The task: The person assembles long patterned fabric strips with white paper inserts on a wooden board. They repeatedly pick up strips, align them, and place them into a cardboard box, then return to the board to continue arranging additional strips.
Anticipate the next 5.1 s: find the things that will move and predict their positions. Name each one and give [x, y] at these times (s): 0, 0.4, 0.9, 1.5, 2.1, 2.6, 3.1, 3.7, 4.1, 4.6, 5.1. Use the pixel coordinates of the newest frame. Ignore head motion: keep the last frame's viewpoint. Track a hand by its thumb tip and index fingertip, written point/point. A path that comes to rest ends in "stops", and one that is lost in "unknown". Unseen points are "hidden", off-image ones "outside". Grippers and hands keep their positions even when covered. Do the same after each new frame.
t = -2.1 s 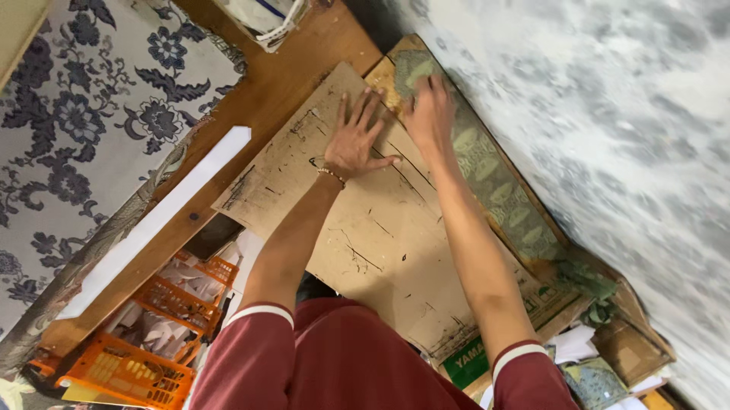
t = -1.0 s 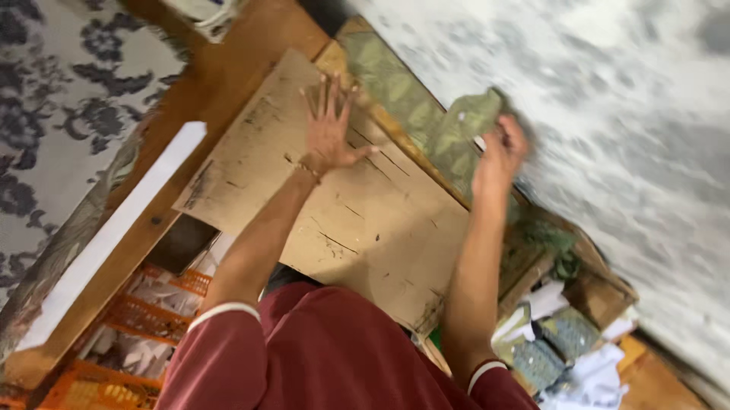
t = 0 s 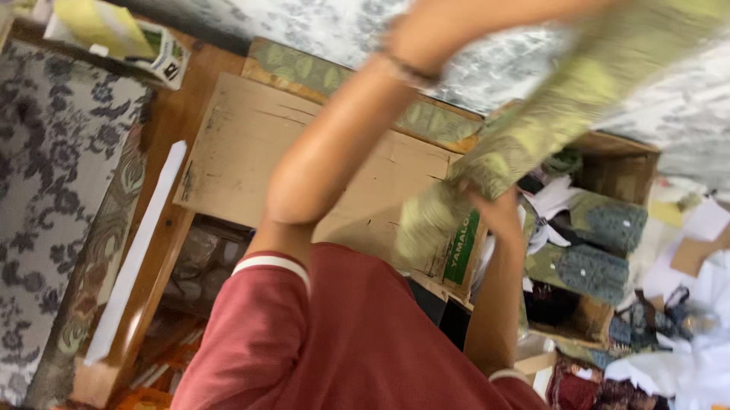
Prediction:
green patterned fabric strip: [542, 114] [334, 159] [335, 188] [345, 175] [352, 181] stops
white pointed paper strip: [137, 251] [137, 251] [137, 251] [137, 251] [137, 251] [137, 251] [137, 251] [137, 251] [137, 251] [131, 349] [101, 349]
left hand: [407, 38]/[396, 14] [212, 82]/[215, 77] [241, 156]/[231, 164] [231, 133]/[227, 135] [270, 150]/[248, 135] [285, 162]/[264, 140] [214, 268]/[193, 270] [114, 408]/outside [120, 409]/outside outside outside
right hand: [464, 188]/[469, 168] [450, 245]/[455, 246] [441, 208]/[445, 212] [448, 192]/[447, 195] [410, 195]/[435, 189] [395, 192]/[421, 183] [374, 229]/[396, 215] [361, 255]/[369, 231] [281, 296]/[288, 272] [271, 295]/[280, 277] [264, 277]/[270, 264]

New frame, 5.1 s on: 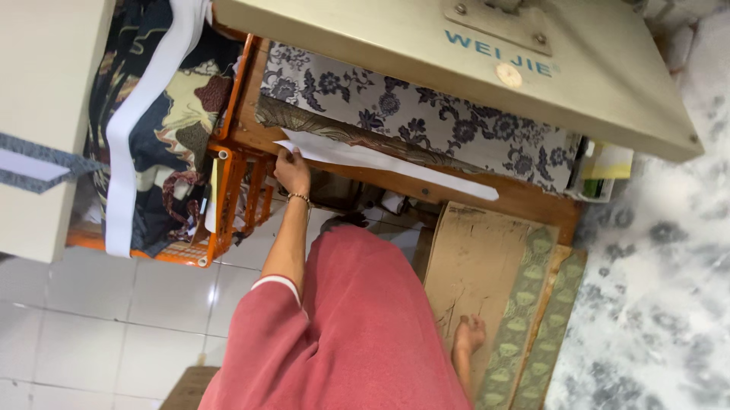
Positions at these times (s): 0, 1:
white pointed paper strip: [390, 164] [556, 380]
left hand: [296, 148]/[293, 157] [546, 409]/[526, 395]
right hand: [463, 312]/[473, 311] outside

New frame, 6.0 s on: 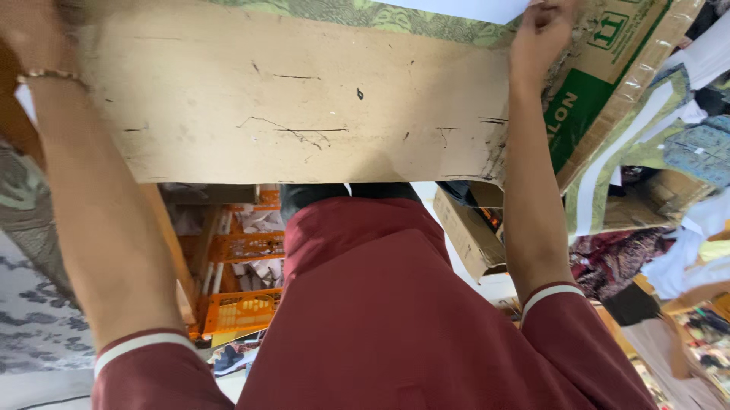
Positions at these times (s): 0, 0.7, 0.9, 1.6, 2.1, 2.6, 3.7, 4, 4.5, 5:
white pointed paper strip: [411, 3] outside stops
left hand: outside [273, 3]/outside [272, 2]/outside [279, 2]/outside outside [283, 0]/outside [268, 10]/outside outside outside outside
right hand: [539, 3]/[547, 2] [443, 31]/outside [445, 32]/outside [450, 32]/[486, 0] [452, 28]/outside [455, 27]/outside [463, 26]/outside stops

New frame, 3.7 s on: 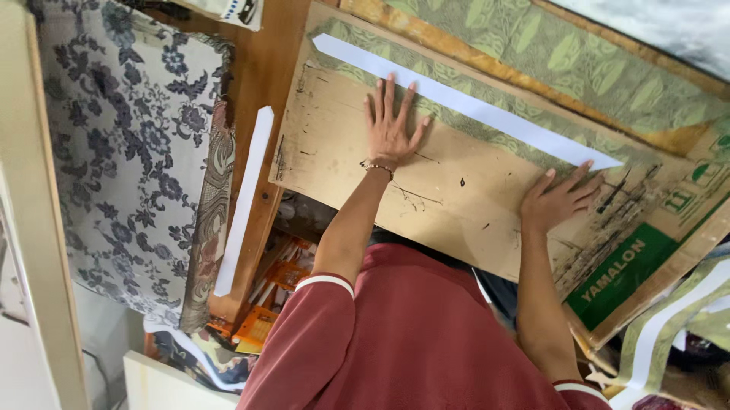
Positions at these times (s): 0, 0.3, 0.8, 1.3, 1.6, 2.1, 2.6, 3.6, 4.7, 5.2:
green patterned fabric strip: [538, 48] [538, 48] [538, 48] [538, 48] [538, 48] [538, 48] [510, 21] [569, 0] [689, 175] [398, 179]
left hand: [427, 118]/[411, 81] [411, 102]/[385, 67] [362, 76]/[332, 44] [363, 75]/[330, 44] [363, 74]/[332, 43] [365, 67]/[333, 39] [364, 69]/[328, 44] [382, 62]/[339, 31] unknown
right hand: [553, 169]/[589, 161] [555, 169]/[593, 160] [555, 168]/[593, 159] [554, 168]/[592, 158] [556, 168]/[592, 159] [545, 119]/[592, 102] outside outside [520, 308]/[527, 290] [557, 280]/[558, 275]

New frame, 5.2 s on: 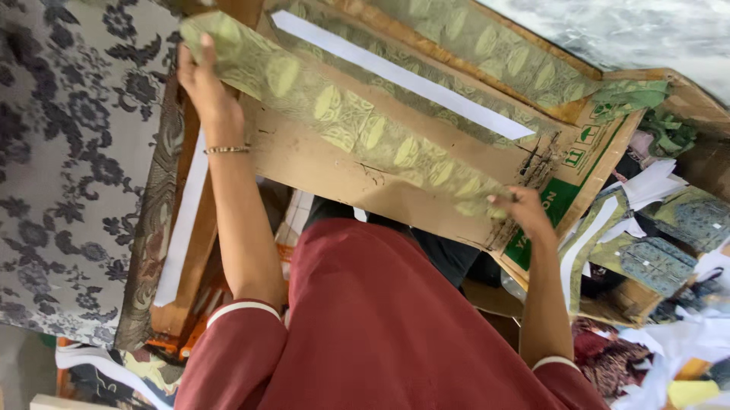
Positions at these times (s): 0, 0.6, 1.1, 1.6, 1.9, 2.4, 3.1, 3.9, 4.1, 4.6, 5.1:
green patterned fabric strip: [344, 118] [391, 116] [396, 113] [392, 109] [392, 105] [394, 103] [389, 106] [405, 123] stops
white pointed paper strip: [185, 216] [185, 216] [185, 216] [185, 216] [185, 216] [185, 216] [185, 216] [185, 216] [209, 212] [213, 210] [61, 323]
left hand: [211, 41]/[195, 40] [265, 62]/[261, 60] [264, 59]/[265, 63] [264, 55]/[261, 59] [263, 52]/[258, 56] [263, 48]/[258, 49] [258, 77]/[252, 78] [212, 135]/[207, 140] [207, 134]/[208, 141] [201, 159]/[201, 153] outside
right hand: [491, 199]/[490, 196] [526, 166]/[528, 168] [529, 155]/[542, 157] [526, 155]/[531, 163] [529, 156]/[541, 163] [527, 152]/[528, 159] [514, 152]/[545, 145] [509, 132]/[534, 124] [507, 132]/[530, 123] [492, 130]/[511, 119] [326, 207]/[317, 183]

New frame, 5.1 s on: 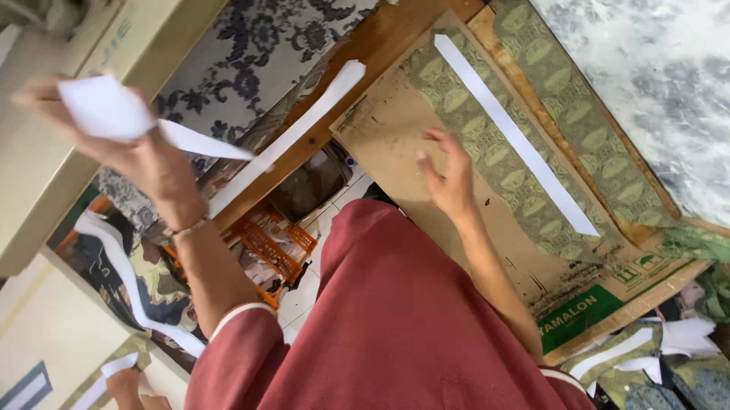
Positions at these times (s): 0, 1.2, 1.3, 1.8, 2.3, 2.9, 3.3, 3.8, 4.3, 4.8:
white pointed paper strip: [143, 123] [488, 202] [484, 195] [484, 175] [481, 175] [473, 182] [462, 173] [460, 168] [455, 166] [465, 178]
left hand: [142, 95]/[107, 91] [410, 98]/[407, 105] [416, 101]/[410, 105] [415, 82]/[413, 83] [412, 76]/[404, 81] [403, 81]/[399, 81] [397, 75]/[395, 75] [389, 71]/[389, 71] [394, 72]/[389, 72] [397, 75]/[392, 74]
right hand: [422, 155]/[427, 133] [572, 298]/[568, 305] [571, 295]/[568, 304] [569, 274]/[569, 277] [564, 265]/[563, 266] [553, 271]/[552, 276] [544, 271]/[544, 278] [546, 266]/[544, 273] stops

